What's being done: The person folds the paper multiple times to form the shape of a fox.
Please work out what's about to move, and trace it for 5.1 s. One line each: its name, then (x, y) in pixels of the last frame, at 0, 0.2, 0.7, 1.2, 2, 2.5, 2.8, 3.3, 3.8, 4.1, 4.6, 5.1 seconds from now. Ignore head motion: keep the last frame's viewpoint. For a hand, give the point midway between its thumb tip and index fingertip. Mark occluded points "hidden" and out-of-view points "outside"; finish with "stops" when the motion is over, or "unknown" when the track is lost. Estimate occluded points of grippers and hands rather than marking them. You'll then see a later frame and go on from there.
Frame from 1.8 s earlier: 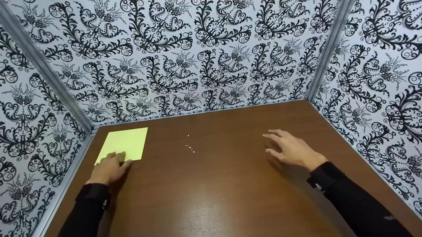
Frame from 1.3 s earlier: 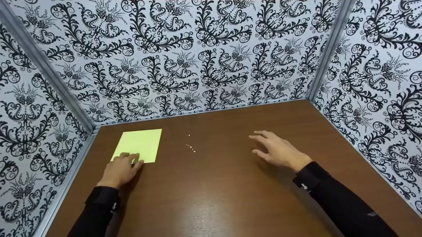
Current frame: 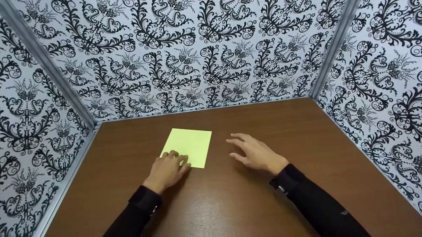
yellow square paper: (187, 147) (193, 148) (208, 149) (217, 152) (219, 153) (219, 153) (219, 155) (216, 164) (216, 165) (216, 165) (216, 164) (215, 169)
left hand: (189, 163) (195, 164) (209, 165) (220, 169) (218, 167) (214, 164) (213, 167) (210, 175) (210, 168) (210, 168) (210, 172) (209, 177)
right hand: (230, 149) (228, 150) (229, 155) (231, 163) (234, 170) (232, 174) (232, 169) (233, 171) stops

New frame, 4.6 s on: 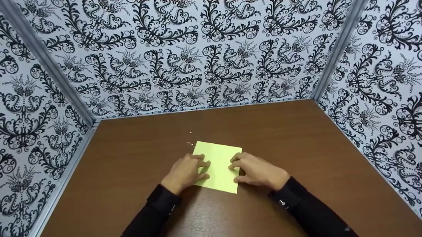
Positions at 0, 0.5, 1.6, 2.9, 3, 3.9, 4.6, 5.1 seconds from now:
left hand: (210, 173) (209, 178) (208, 173) (199, 152) (200, 152) (200, 150) (203, 151) (206, 160)
right hand: (234, 176) (234, 176) (233, 185) stops

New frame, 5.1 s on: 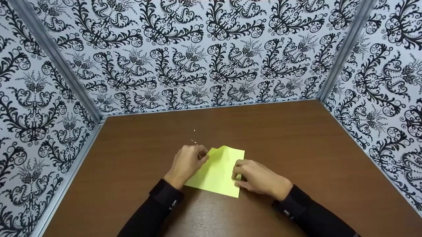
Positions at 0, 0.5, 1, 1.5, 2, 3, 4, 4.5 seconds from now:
yellow square paper: (218, 170) (221, 171) (224, 172) (228, 173) stops
left hand: (209, 158) (212, 163) (217, 172) (223, 182) (223, 187) (222, 190) (226, 195) (224, 194)

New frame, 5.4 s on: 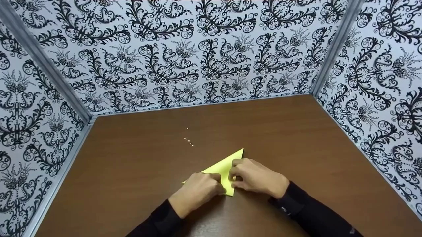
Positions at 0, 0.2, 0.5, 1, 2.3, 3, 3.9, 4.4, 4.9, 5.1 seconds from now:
right hand: (233, 185) (233, 185) (233, 185) (232, 186) (233, 181) (220, 164) (216, 168) (216, 168) (212, 167) (212, 166)

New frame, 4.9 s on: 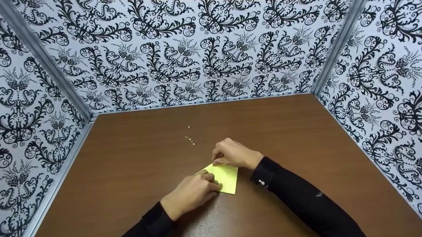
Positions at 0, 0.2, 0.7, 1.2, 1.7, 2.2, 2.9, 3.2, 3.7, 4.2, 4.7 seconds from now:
right hand: (213, 166) (213, 165) (213, 165) (215, 164) (215, 163) (216, 163) (219, 160) (223, 159) (231, 154) (239, 149) (243, 147)

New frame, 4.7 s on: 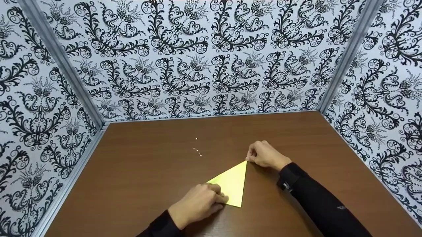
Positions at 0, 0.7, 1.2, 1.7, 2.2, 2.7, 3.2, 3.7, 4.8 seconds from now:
left hand: (227, 205) (227, 206) (227, 206) (227, 207) (226, 207) (226, 207) (226, 206) (226, 204) (220, 188)
right hand: (249, 161) (252, 160) (253, 157) (242, 166) (235, 179) (236, 187) stops

